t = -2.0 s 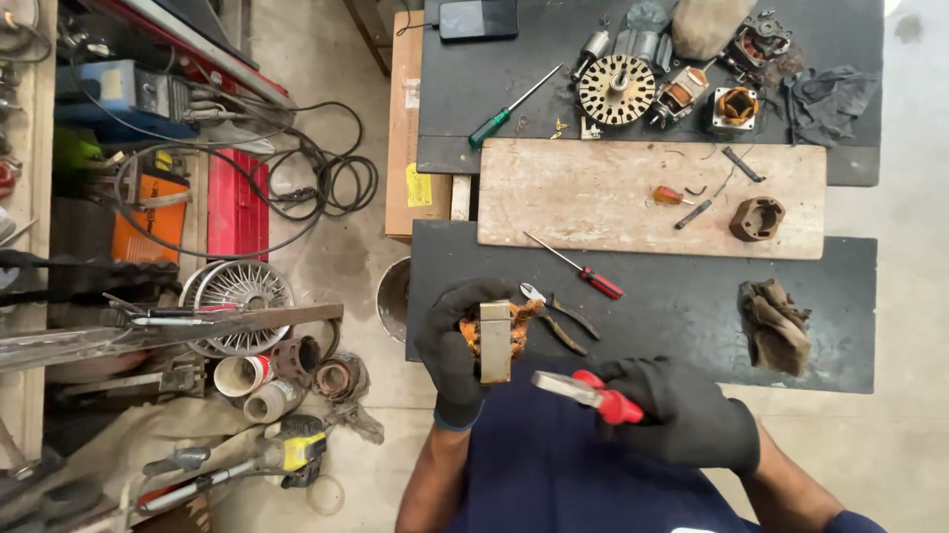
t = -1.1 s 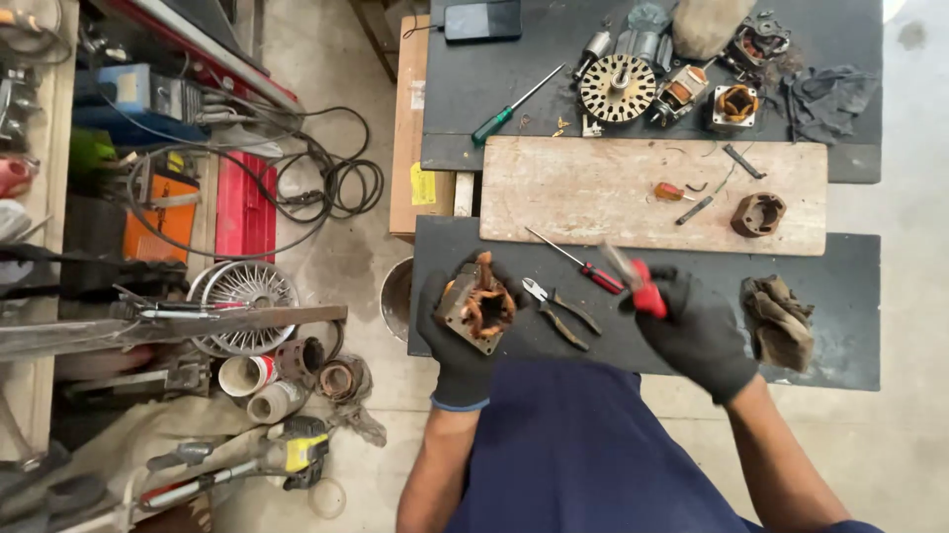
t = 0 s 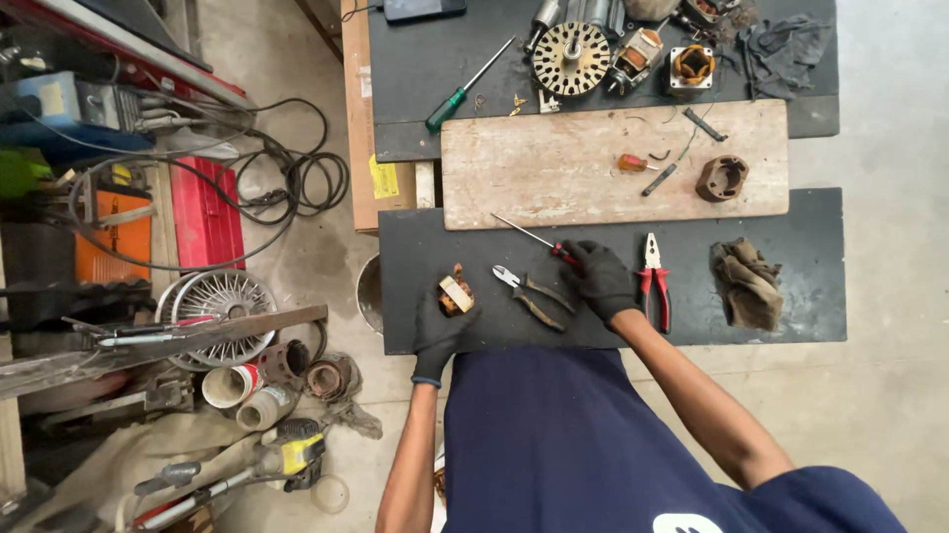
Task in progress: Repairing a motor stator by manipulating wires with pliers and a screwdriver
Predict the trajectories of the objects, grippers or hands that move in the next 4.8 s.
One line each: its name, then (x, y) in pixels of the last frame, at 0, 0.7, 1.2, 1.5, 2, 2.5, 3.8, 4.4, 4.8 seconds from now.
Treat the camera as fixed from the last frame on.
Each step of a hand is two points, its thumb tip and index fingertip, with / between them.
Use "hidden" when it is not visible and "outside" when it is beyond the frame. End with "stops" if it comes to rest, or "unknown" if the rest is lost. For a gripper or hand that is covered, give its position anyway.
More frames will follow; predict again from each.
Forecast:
motor stator with loose copper windings: (455, 295) (447, 310) (444, 308) (444, 309) (441, 311) (456, 313) (450, 307) hidden hidden
red-handled combination pliers: (654, 275) (654, 275) (654, 275) (654, 275) (654, 275) (654, 275) (512, 307) (488, 287) (522, 285)
red-and-black screwdriver: (555, 249) (504, 300) (491, 303) (484, 304) (461, 303) (445, 303) (466, 295) (460, 291) (449, 296)
left hand: (431, 285)/(446, 273) (446, 311)/(431, 286) (445, 308)/(435, 286) (455, 311)/(438, 287) (460, 303)/(436, 287) (477, 308)/(450, 285) (459, 302)/(441, 286) (453, 304)/(445, 283) (459, 308)/(446, 293)
right hand: (564, 269)/(565, 242) (529, 309)/(513, 292) (512, 313)/(496, 294) (493, 310)/(485, 291) (439, 301)/(440, 290) (449, 333)/(455, 285) (514, 353)/(502, 301) (507, 341)/(491, 288) (537, 328)/(531, 277)

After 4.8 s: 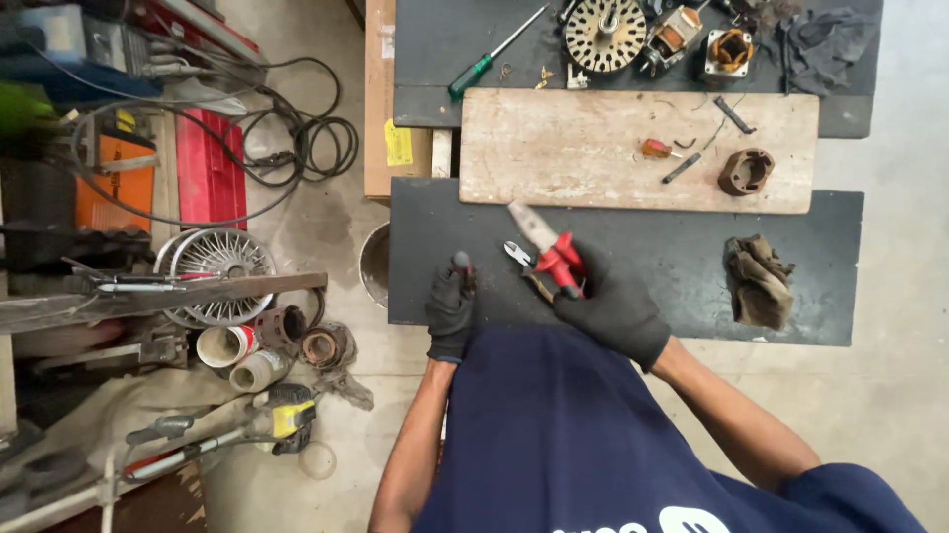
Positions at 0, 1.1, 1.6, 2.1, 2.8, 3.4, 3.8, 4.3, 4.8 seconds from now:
red-handled combination pliers: (553, 255) (529, 274) (638, 237) (673, 267) stops
red-and-black screwdriver: (464, 269) (474, 271) (473, 274) (481, 269) (532, 250) (584, 229) (496, 257) (473, 271) (465, 269)
left hand: (474, 282)/(462, 266) (464, 281)/(464, 260) (478, 295)/(463, 259) (483, 298)/(456, 261) (486, 281)/(447, 254) (482, 286)/(451, 267) stops
right hand: (564, 300)/(562, 248) (537, 306)/(525, 250) (616, 271)/(649, 249) (654, 278)/(690, 285) (410, 317)/(446, 329) (650, 171)/(649, 211) (518, 211)/(536, 243) (487, 229)/(497, 265) (481, 231)/(500, 271)

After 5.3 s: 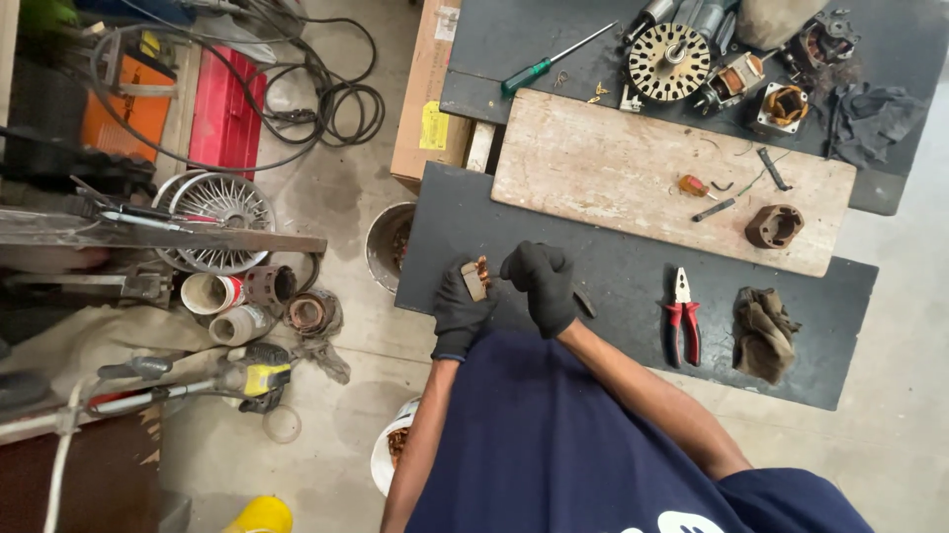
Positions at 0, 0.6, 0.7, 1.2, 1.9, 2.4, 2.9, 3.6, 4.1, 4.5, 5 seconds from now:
motor stator with loose copper windings: (474, 280) (478, 280) (481, 276) (497, 259) (482, 284) (481, 281) (478, 283) (483, 271) (489, 281) (485, 271) (481, 270)
red-handled combination pliers: (682, 306) (682, 306) (682, 306) (682, 306) (682, 306) (682, 306) (682, 306) (682, 306) (686, 307) (592, 286) (531, 249)
left hand: (494, 293)/(464, 266) (498, 280)/(474, 253) (498, 280)/(475, 254) (506, 278)/(490, 255) (499, 290)/(490, 260) (499, 287)/(489, 259) (498, 282)/(485, 263) (492, 279)/(487, 268) (493, 275)/(491, 272) (496, 277)/(489, 269) (498, 278)/(497, 276)
right hand: (518, 240)/(532, 286) (472, 238)/(480, 274) (467, 246)/(476, 283) (475, 271)/(488, 294) (522, 240)/(531, 276) (508, 239)/(512, 275) (499, 235)/(500, 272) (534, 221)/(526, 224) (663, 331)/(701, 316) (600, 337)/(602, 285) (550, 309)/(538, 236)

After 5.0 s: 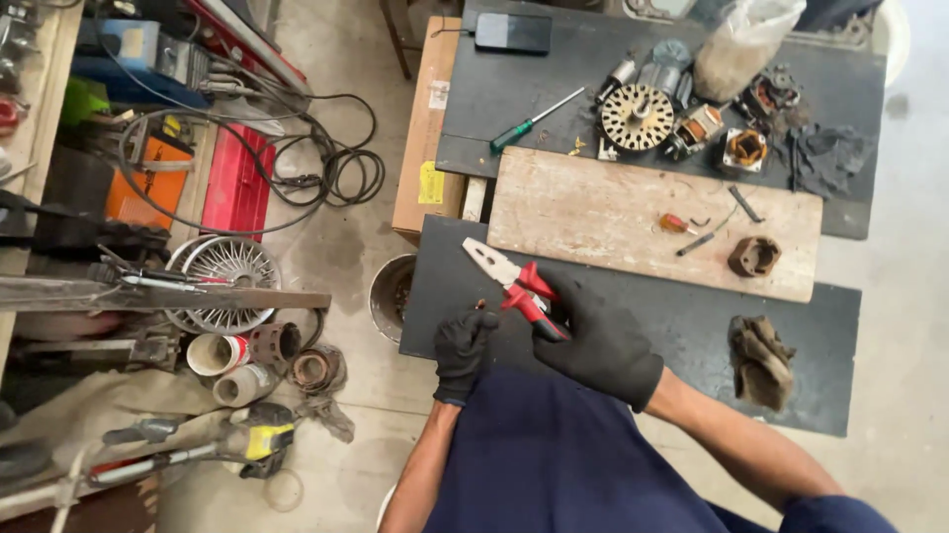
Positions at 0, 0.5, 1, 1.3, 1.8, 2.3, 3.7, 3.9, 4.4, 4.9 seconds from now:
red-handled combination pliers: (519, 286) (522, 308) (530, 296) (581, 269) (518, 313) (528, 323) (661, 318) stops
red-and-black screwdriver: (488, 321) (493, 311) (493, 309) (491, 314) hidden hidden (457, 351) (459, 351) (480, 333) (555, 284)
left hand: (495, 318)/(494, 317) (495, 318)/(491, 308) (493, 318)/(486, 308) (493, 316)/(487, 309) (486, 332)/(473, 322) (486, 336)/(462, 323) (491, 323)/(490, 310) (487, 325)/(473, 307) (487, 316)/(469, 300) (502, 335)/(472, 297)
right hand: (541, 340)/(525, 273) (556, 356)/(539, 286) (556, 341)/(537, 286) (592, 319)/(585, 268) (549, 361)/(539, 293) (553, 363)/(535, 295) (644, 337)/(677, 322) (626, 321)/(657, 290) (454, 400)/(434, 372) (586, 263)/(583, 254)

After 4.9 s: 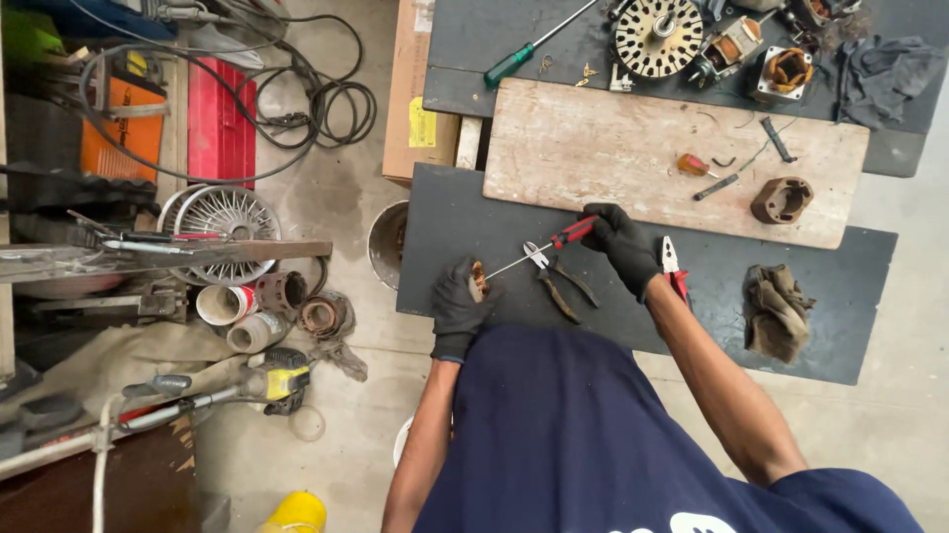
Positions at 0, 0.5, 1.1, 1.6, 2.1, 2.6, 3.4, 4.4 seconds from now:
motor stator with loose copper windings: (476, 281) (478, 283) (473, 277) (506, 280) (507, 298) (515, 268) (514, 275) (499, 268)
red-and-black screwdriver: (558, 240) (559, 299) (596, 287) (623, 287) (623, 287) (617, 295) (613, 305) (622, 285)
left hand: (501, 293)/(469, 253) (504, 295)/(475, 256) (506, 296)/(479, 256) (444, 266)/(499, 227) (453, 246)/(524, 220) (469, 246)/(517, 231) (576, 288)/(507, 238) (528, 263)/(492, 219)
right hand: (592, 217)/(589, 207) (562, 308)/(553, 286) (596, 294)/(597, 281) (621, 296)/(620, 283) (624, 296)/(621, 281) (616, 308)/(618, 294) (612, 315)/(618, 304) (614, 300)/(628, 269)

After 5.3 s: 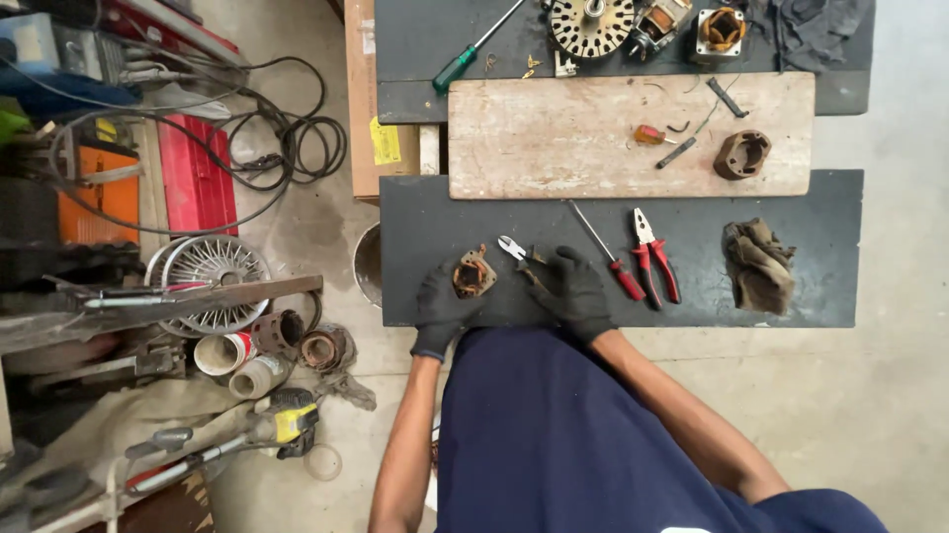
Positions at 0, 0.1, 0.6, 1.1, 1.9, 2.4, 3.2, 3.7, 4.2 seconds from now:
motor stator with loose copper windings: (473, 275) (471, 272) (460, 270) (463, 255) (461, 249) (465, 237) (460, 251) (465, 254) (488, 264)
dark-handled diagonal cutters: (523, 261) (526, 261) (539, 270) (539, 261) (540, 230) (538, 224) (537, 250) (551, 261) (548, 233)
left hand: (495, 292)/(465, 261) (500, 291)/(474, 257) (458, 273)/(447, 250) (460, 221)/(450, 240) (465, 227)/(451, 237) (480, 221)/(469, 227) (470, 249)/(461, 231) (449, 240)/(446, 222) (507, 273)/(476, 240)
right hand: (531, 290)/(550, 262) (525, 290)/(543, 258) (545, 300)/(549, 269) (537, 301)/(541, 282) (538, 294)/(544, 280) (536, 296)/(541, 281) (534, 297)/(541, 282) (537, 296)/(547, 280) (538, 287)/(539, 276)

